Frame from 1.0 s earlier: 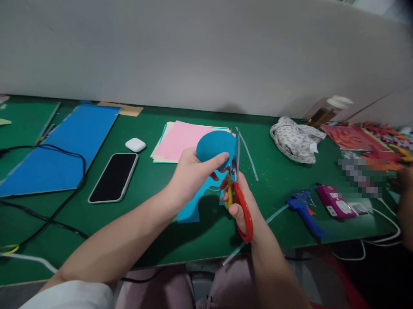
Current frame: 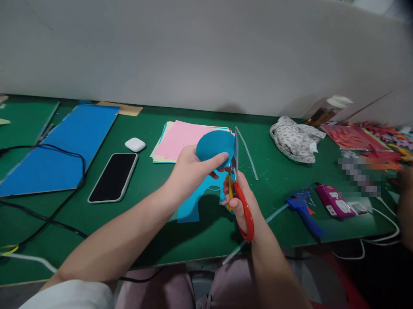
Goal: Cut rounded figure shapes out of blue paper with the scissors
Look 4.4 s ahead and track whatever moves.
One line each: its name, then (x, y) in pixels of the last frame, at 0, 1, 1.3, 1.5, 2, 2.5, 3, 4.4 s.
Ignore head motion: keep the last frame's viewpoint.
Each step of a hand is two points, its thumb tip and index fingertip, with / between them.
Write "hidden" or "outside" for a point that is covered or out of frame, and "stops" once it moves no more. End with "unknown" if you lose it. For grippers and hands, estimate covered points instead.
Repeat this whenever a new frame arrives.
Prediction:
blue paper circle: (216, 149) (214, 144) (214, 143) (213, 141) (213, 139) (213, 136) (213, 134) (204, 132)
left hand: (231, 153)/(225, 159) (227, 151)/(219, 157) (227, 150)/(218, 157) (226, 150)/(218, 157) (224, 147)/(215, 154) (221, 144)/(214, 150) (219, 142)/(213, 148) (214, 134)/(209, 145)
right hand: (233, 201)/(222, 167) (232, 200)/(222, 170) (231, 199)/(222, 171) (230, 199)/(222, 171) (230, 200)/(222, 172) (231, 200)/(222, 173) (230, 200)/(222, 172) (222, 212)/(217, 173)

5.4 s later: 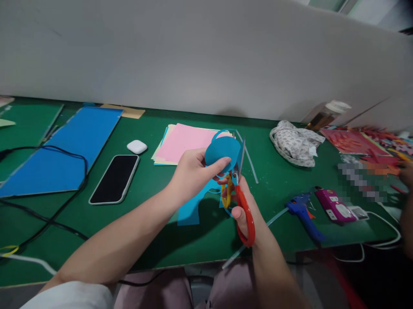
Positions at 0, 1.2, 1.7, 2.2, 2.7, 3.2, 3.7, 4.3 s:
blue paper circle: (223, 154) (221, 154) (220, 150) (217, 146) (211, 148) (217, 157) (214, 151) (211, 144)
left hand: (233, 159)/(223, 168) (230, 160)/(220, 168) (228, 156)/(217, 164) (222, 151)/(213, 159) (223, 145)/(216, 154) (229, 157)/(220, 164) (225, 151)/(215, 159) (220, 144)/(212, 152)
right hand: (237, 213)/(225, 172) (240, 213)/(226, 171) (237, 209)/(224, 174) (233, 207)/(224, 175) (230, 212)/(221, 174) (237, 210)/(224, 173) (234, 208)/(223, 175) (230, 207)/(221, 177)

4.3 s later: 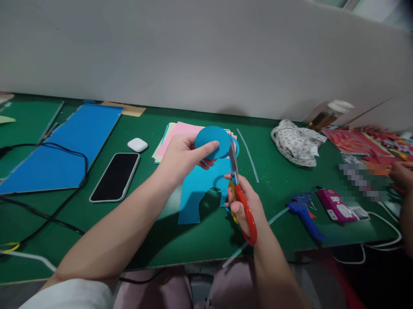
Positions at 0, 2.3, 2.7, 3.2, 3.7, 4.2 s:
blue paper circle: (213, 142) (234, 172) (218, 160) (218, 157) (222, 160) (220, 161)
scissors with red and yellow handles: (238, 190) (260, 181) (247, 188) (235, 194) stops
left hand: (222, 142)/(214, 151) (241, 172)/(236, 165) (231, 156)/(224, 157) (229, 157)/(226, 135) (232, 161)/(228, 135) (229, 164)/(229, 135)
right hand: (232, 206)/(223, 176) (242, 179)/(256, 168) (232, 190)/(240, 171) (216, 200)/(228, 174) (216, 203)/(226, 178) (216, 200)/(224, 179)

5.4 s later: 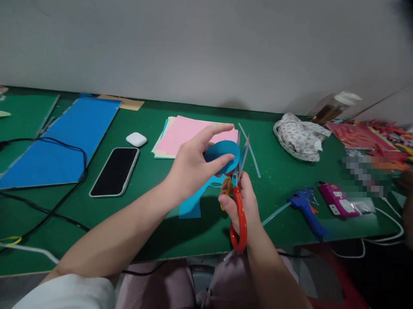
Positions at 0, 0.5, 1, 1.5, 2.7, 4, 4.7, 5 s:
blue paper circle: (222, 157) (220, 155) (218, 152) (216, 150) (212, 144) (208, 138) (227, 157) (222, 152)
scissors with red and yellow handles: (236, 191) (235, 191) (235, 190) (235, 191) (235, 192) (236, 191) (242, 187) (246, 186)
left hand: (229, 157)/(234, 128) (228, 155)/(231, 127) (226, 153)/(229, 124) (226, 152)/(228, 122) (223, 147)/(221, 116) (218, 137)/(215, 120) (239, 158)/(232, 157) (234, 150)/(229, 149)
right hand: (219, 194)/(225, 174) (217, 193)/(225, 174) (216, 193)/(224, 173) (216, 191)/(224, 174) (216, 193)/(222, 177) (218, 192)/(222, 174) (227, 188)/(230, 168) (231, 191)/(236, 161)

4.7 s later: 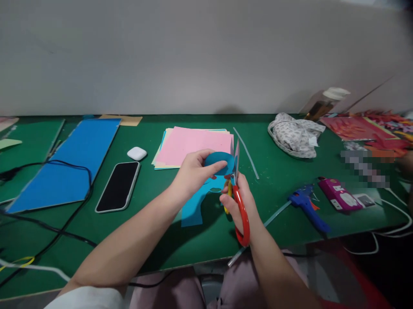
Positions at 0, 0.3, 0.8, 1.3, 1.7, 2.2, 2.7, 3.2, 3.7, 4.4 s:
blue paper circle: (219, 163) (214, 159) (214, 158) (215, 160) (216, 160) (215, 160) (214, 158) (212, 157) (210, 155) (208, 152)
left hand: (230, 163)/(224, 162) (224, 157)/(221, 155) (224, 158)/(221, 156) (228, 159)/(223, 156) (229, 159)/(223, 156) (227, 159)/(222, 152) (224, 156)/(220, 148) (222, 154)/(219, 147) (218, 152)/(215, 145) (216, 150)/(213, 141)
right hand: (221, 193)/(225, 173) (224, 195)/(230, 166) (220, 203)/(225, 168) (220, 199)/(224, 171) (222, 195)/(223, 174) (220, 193)/(222, 175) (220, 192)/(223, 174) (221, 191)/(221, 175) (218, 192)/(221, 177) (218, 192)/(220, 179)

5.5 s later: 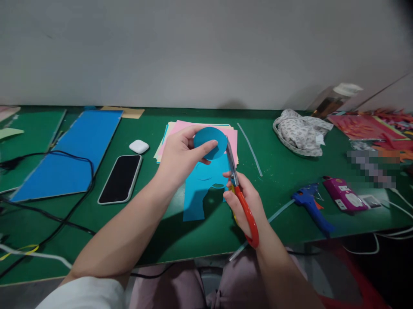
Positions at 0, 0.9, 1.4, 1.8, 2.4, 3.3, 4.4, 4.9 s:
blue paper circle: (210, 143) (208, 141) (206, 140) (204, 140) (204, 140) (230, 185) (237, 175) (222, 150)
scissors with red and yellow handles: (237, 191) (236, 191) (236, 191) (236, 192) (237, 193) (257, 179) (263, 179) (242, 188)
left hand: (219, 141)/(215, 130) (216, 138)/(211, 130) (213, 136)/(209, 128) (213, 136)/(208, 128) (212, 136)/(207, 129) (239, 189)/(243, 155) (245, 174)/(240, 151) (228, 149)/(224, 136)
right hand: (221, 189)/(223, 175) (220, 189)/(221, 177) (219, 189)/(221, 178) (219, 190)/(220, 181) (221, 189)/(220, 180) (241, 180)/(243, 162) (245, 177)/(255, 158) (223, 197)/(232, 165)

